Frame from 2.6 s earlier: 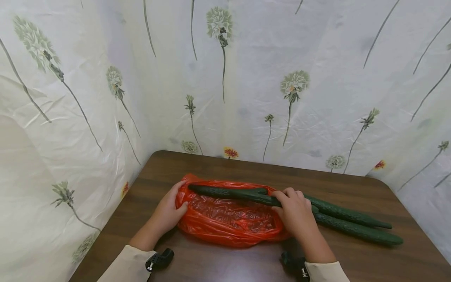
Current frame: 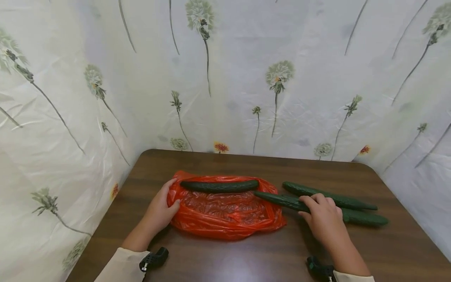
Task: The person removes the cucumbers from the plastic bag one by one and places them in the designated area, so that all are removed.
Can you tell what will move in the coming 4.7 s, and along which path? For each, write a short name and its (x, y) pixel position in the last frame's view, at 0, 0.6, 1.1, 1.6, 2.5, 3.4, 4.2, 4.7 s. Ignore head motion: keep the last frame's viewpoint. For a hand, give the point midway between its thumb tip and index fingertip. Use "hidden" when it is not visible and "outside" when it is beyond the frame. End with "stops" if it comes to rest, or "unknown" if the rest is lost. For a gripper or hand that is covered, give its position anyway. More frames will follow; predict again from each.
long dark green cucumber: (300, 205) (309, 208) (316, 210) (327, 212) (345, 217) (339, 219) stops
right hand: (304, 204) (311, 207) (318, 208) (328, 210) (349, 215) (341, 217) (336, 213) (337, 206)

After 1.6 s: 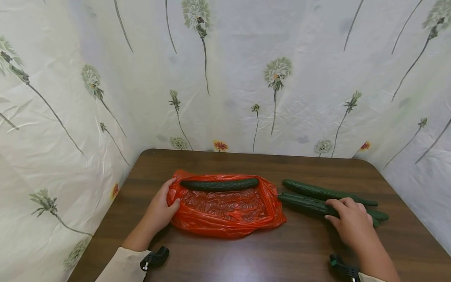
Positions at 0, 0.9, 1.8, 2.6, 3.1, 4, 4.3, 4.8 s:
long dark green cucumber: (327, 209) (345, 214) (339, 216) stops
right hand: (329, 207) (349, 212) (341, 214) (336, 210) (338, 203) (300, 199) (291, 197) (277, 193)

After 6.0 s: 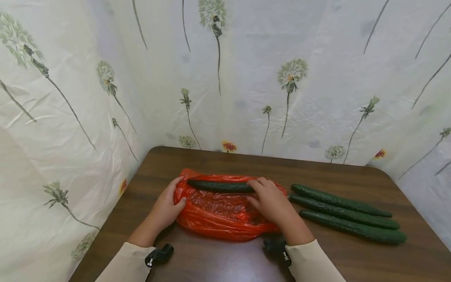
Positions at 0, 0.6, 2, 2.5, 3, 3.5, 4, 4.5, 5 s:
right hand: (255, 189) (244, 186) (233, 186) (234, 185) (235, 185) (236, 185) (237, 187) stops

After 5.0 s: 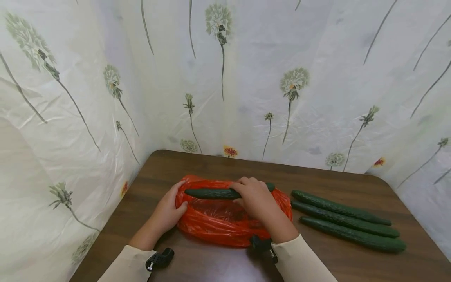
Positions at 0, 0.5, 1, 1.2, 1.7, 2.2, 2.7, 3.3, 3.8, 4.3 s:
dark green cucumber: (230, 193) (237, 196) (246, 199) (250, 199) (263, 202) (269, 205) (277, 210) (285, 214) (297, 218) (306, 224)
right hand: (239, 193) (247, 196) (256, 198) (260, 199) (270, 203) (276, 205) (283, 210) (291, 213) (301, 218) (312, 224)

